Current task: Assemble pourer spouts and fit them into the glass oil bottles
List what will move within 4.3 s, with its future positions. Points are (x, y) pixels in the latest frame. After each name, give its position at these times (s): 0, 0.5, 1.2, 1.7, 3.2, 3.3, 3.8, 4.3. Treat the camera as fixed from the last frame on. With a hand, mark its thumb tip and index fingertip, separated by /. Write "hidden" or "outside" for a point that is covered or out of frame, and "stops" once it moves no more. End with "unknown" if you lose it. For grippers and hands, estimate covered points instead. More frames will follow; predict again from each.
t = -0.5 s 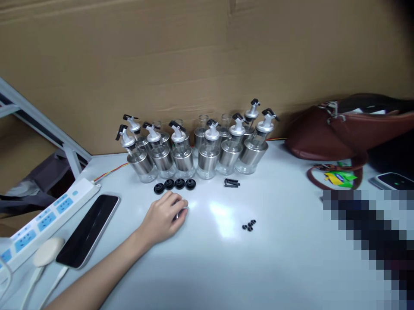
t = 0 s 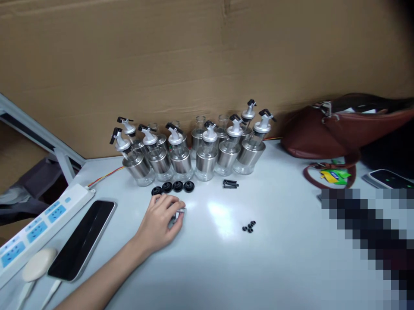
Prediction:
silver pourer spout body: hidden (225, 297) (212, 213) (214, 217) (208, 219) (209, 219) (210, 222) (211, 224)
small black spout cap: hidden hidden hidden hidden hidden hidden (222, 200) (219, 211)
left hand: (179, 212)/(185, 208) (204, 268)/(210, 250) (213, 223)/(209, 211) (210, 222)/(213, 221) (212, 229)/(216, 221) (212, 229)/(216, 221) (213, 231)/(219, 225) (213, 233)/(221, 228)

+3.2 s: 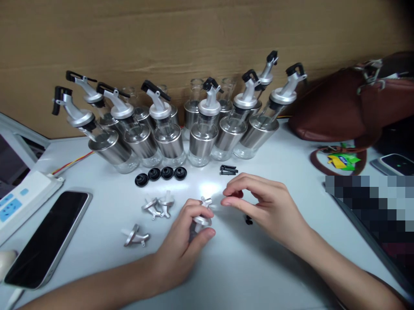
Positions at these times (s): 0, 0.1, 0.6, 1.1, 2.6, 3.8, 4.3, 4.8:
silver pourer spout body: (203, 215) (203, 216) (206, 221) (207, 224) (220, 228) (239, 191) (230, 213) (220, 215)
black ribbed stopper: (180, 173) (180, 173) (180, 173) (180, 173) (180, 173) (201, 200) (202, 214) (207, 215)
small black spout cap: hidden hidden (222, 195) (219, 211) hidden hidden hidden hidden
left hand: (207, 226)/(213, 219) (207, 227)/(213, 219) (209, 231)/(217, 227) (208, 235)/(220, 231) (224, 255)/(228, 227) (184, 191)/(189, 202) (192, 210)/(191, 218) (199, 215)/(193, 223)
right hand: (222, 198)/(225, 200) (223, 198)/(220, 196) (227, 196)/(209, 194) (221, 210)/(215, 215) (225, 220)/(218, 219) (254, 192)/(249, 191) (239, 217)/(244, 223) (227, 218)/(227, 223)

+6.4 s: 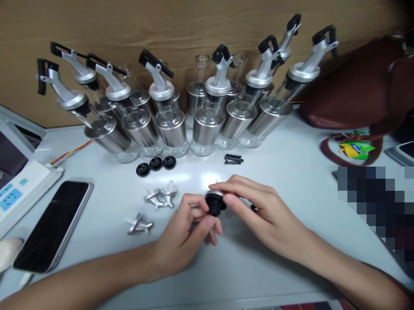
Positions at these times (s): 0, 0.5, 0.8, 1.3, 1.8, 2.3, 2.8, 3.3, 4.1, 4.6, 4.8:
silver pourer spout body: (215, 195) (219, 194) (215, 205) (216, 209) (214, 213) (214, 217) (213, 207) (209, 195) (214, 201) (214, 205) (216, 205)
black ribbed stopper: (214, 205) (218, 203) (215, 215) (215, 220) (214, 224) (214, 227) (216, 221) (210, 209) (213, 214) (212, 219) (213, 220)
black spout lever: hidden hidden hidden hidden hidden hidden hidden (233, 162) (227, 172) (225, 180) (221, 179)
small black spout cap: hidden hidden hidden hidden hidden hidden hidden (201, 177) (210, 183) (210, 189) (212, 188)
left hand: (214, 215)/(203, 215) (209, 218)/(201, 201) (218, 220)/(215, 202) (221, 229)/(214, 209) (209, 236)/(213, 213) (211, 243)/(215, 214) (213, 232)/(204, 207) (210, 216)/(210, 197) (218, 223)/(224, 201) (222, 227)/(223, 211) (224, 228)/(226, 215)
right hand: (223, 196)/(208, 190) (223, 209)/(214, 199) (222, 225)/(214, 210) (223, 233)/(214, 216) (219, 238)/(212, 218) (227, 247)/(221, 232) (224, 228)/(212, 219) (216, 212)/(218, 205) (235, 177)/(232, 179) (236, 182)/(233, 184) (233, 182)/(232, 188)

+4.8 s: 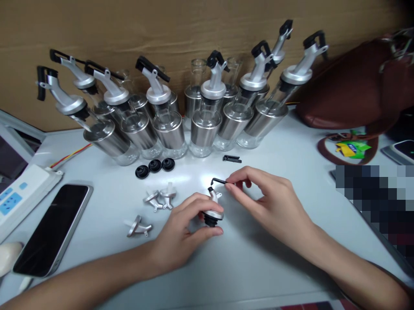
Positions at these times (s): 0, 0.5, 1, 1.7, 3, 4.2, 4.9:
silver pourer spout body: (214, 207) (213, 206) (205, 206) (209, 208) (210, 210) (214, 210) (213, 209)
black spout lever: (219, 181) (215, 186) (214, 199) (216, 187) (214, 194) (214, 188) (214, 187)
small black spout cap: (210, 189) (208, 188) (197, 191) (203, 189) (203, 192) (208, 193) (207, 189)
left hand: (222, 229)/(224, 216) (221, 228)/(222, 213) (217, 228)/(216, 214) (223, 239)/(221, 214) (224, 246)/(220, 215) (222, 234)/(226, 216) (222, 236)/(224, 215)
right hand: (231, 183)/(230, 189) (226, 194)/(230, 204) (220, 210)/(226, 218) (227, 196)/(234, 208) (219, 209)/(215, 204) (220, 198)/(210, 187) (224, 196)/(212, 191)

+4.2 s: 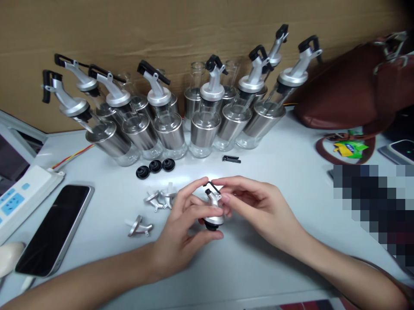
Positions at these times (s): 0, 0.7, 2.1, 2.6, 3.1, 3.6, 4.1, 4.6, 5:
silver pourer spout body: (214, 209) (213, 208) (208, 209) (208, 208) (207, 204) (206, 202) (204, 203) (230, 185) (327, 124)
black ribbed stopper: (212, 226) (211, 224) (208, 225) (208, 224) (207, 220) (206, 218) (205, 220) (234, 204) hidden
black spout lever: (214, 187) (214, 186) (207, 191) (207, 191) (206, 187) (207, 185) (202, 188) (228, 173) hidden
small black spout cap: (208, 192) (207, 189) (201, 193) (201, 191) (200, 187) (199, 185) (194, 187) (219, 173) hidden
left hand: (222, 232)/(225, 215) (222, 234)/(224, 214) (217, 234)/(216, 213) (216, 232)/(215, 213) (216, 229)/(213, 208) (212, 224)/(211, 206) (208, 226)/(206, 211) (220, 220)/(220, 197) (215, 210)/(223, 188)
right hand: (220, 197)/(210, 187) (223, 195)/(212, 190) (207, 222)/(210, 201) (210, 219)/(211, 206) (210, 215)/(221, 206) (214, 211)/(218, 204) (210, 223)/(211, 203) (240, 201)/(219, 203) (304, 141)/(296, 140)

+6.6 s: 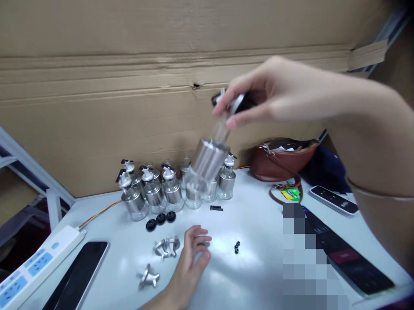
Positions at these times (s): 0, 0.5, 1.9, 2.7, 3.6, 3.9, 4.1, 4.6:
silver pourer spout body: (232, 99) (206, 192) (207, 194) (206, 199) (201, 154) stops
black ribbed stopper: (245, 102) (209, 199) (207, 204) (205, 210) (200, 160) stops
black spout lever: (218, 96) (201, 182) (207, 187) (207, 191) (202, 149) stops
glass oil bottle with steel sleeve: (207, 162) (200, 244) (205, 249) (206, 252) (200, 170) stops
left hand: (205, 248)/(201, 230) (217, 266)/(209, 238) (218, 271)/(214, 247) (219, 273)/(213, 248) (217, 260)/(214, 242) (217, 266)/(222, 254) (219, 274)/(228, 276) (219, 279)/(229, 281)
right hand: (226, 118)/(216, 118) (204, 205)/(198, 197) (207, 213)/(212, 199) (205, 215)/(206, 207) (210, 176)/(208, 170) (209, 183)/(205, 179) (197, 204)/(191, 200) (182, 239)/(180, 242)

